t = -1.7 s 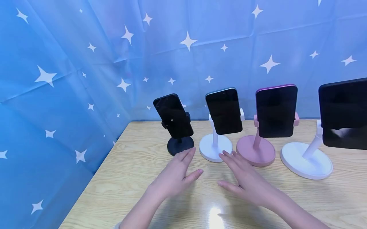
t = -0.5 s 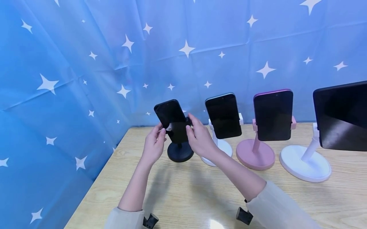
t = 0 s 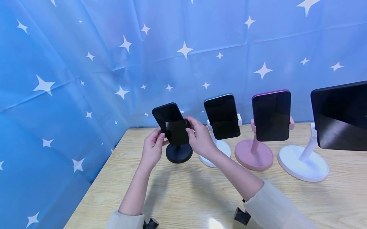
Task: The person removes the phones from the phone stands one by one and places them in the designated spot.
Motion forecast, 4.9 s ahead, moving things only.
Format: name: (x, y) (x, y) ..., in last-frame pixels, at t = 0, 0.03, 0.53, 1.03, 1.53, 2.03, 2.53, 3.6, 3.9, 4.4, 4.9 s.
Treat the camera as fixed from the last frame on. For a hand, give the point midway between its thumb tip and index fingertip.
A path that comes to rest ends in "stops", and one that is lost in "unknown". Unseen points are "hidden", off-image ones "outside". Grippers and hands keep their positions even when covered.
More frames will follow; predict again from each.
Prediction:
black smartphone: (172, 125) (172, 125) (174, 130) (186, 142) (222, 159) (243, 169) (245, 173) (244, 173) (240, 167) (241, 166) (242, 164)
black phone stand: (178, 149) (179, 149) (178, 155) (186, 172) (211, 191) (226, 198) (225, 198) (226, 200) (220, 199) stops
left hand: (170, 130) (170, 130) (173, 136) (182, 151) (213, 168) (232, 177) (234, 182) (233, 168) (242, 173) (238, 180) (236, 181)
right hand: (190, 123) (190, 124) (193, 130) (209, 143) (246, 160) (270, 172) (272, 176) unknown

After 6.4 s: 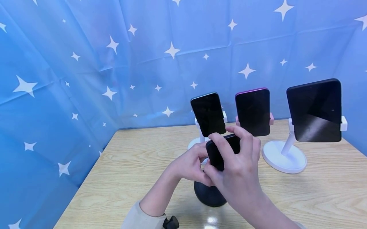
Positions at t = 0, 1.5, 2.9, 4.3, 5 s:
black smartphone: (226, 156) (231, 167) (280, 188) (248, 206) (248, 207)
black phone stand: (209, 190) (207, 189) (207, 177) (165, 143) (164, 142)
left hand: (224, 173) (227, 174) (214, 165) (172, 127) (171, 126)
right hand: (214, 149) (217, 155) (265, 158) (236, 181) (237, 182)

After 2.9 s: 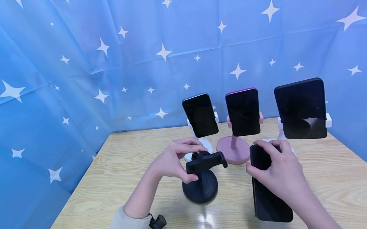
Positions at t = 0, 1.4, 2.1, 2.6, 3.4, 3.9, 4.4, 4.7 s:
black smartphone: (270, 184) (241, 204) stops
black phone stand: (200, 177) (158, 145) stops
left hand: (206, 165) (165, 129) (164, 127) (162, 129) (160, 128) (160, 127) (158, 126) (163, 138)
right hand: (256, 156) (230, 180) (230, 180) (232, 180) (231, 182) (231, 183) (231, 179) (227, 180)

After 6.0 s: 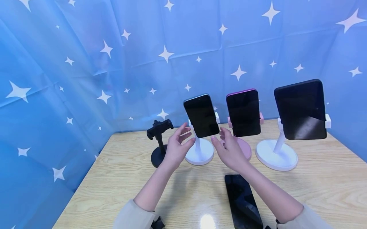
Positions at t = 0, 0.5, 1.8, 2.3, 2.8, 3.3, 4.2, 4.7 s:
blue-edged smartphone: (202, 116) (202, 116) (199, 117) (197, 121) (203, 132) (207, 149) (208, 153) (208, 153)
white phone stand: (198, 143) (198, 143) (198, 144) (198, 149) (198, 163) (200, 178) stops
left hand: (196, 131) (197, 125) (195, 122) (194, 125) (196, 138) (199, 155) (202, 162) (203, 158)
right hand: (222, 132) (221, 122) (218, 118) (217, 124) (223, 135) (227, 150) (230, 154) (224, 145)

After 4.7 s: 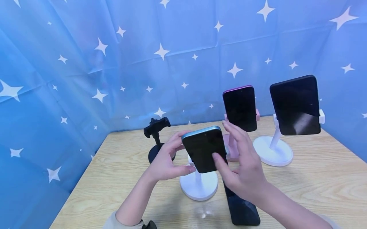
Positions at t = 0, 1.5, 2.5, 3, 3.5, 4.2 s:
blue-edged smartphone: (205, 149) (199, 138) (201, 144) (206, 148) (211, 161) (234, 173)
left hand: (201, 155) (205, 157) (208, 157) (208, 157) (211, 150) (208, 152)
right hand: (221, 141) (190, 136) (190, 141) (195, 140) (195, 148) (219, 149)

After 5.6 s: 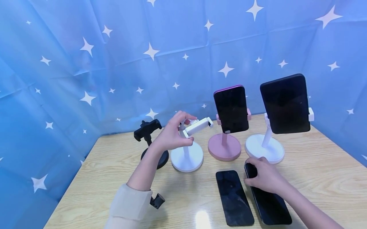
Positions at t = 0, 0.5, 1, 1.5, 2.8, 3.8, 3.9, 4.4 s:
white phone stand: (186, 149) (184, 145) (183, 144) (182, 143) stops
left hand: (199, 130) (196, 124) (196, 121) (194, 119) (192, 119) (179, 124) (178, 128) (219, 130)
right hand: (250, 174) (249, 176) (247, 175) (246, 174) (248, 175) (249, 165) (250, 158) (255, 117)

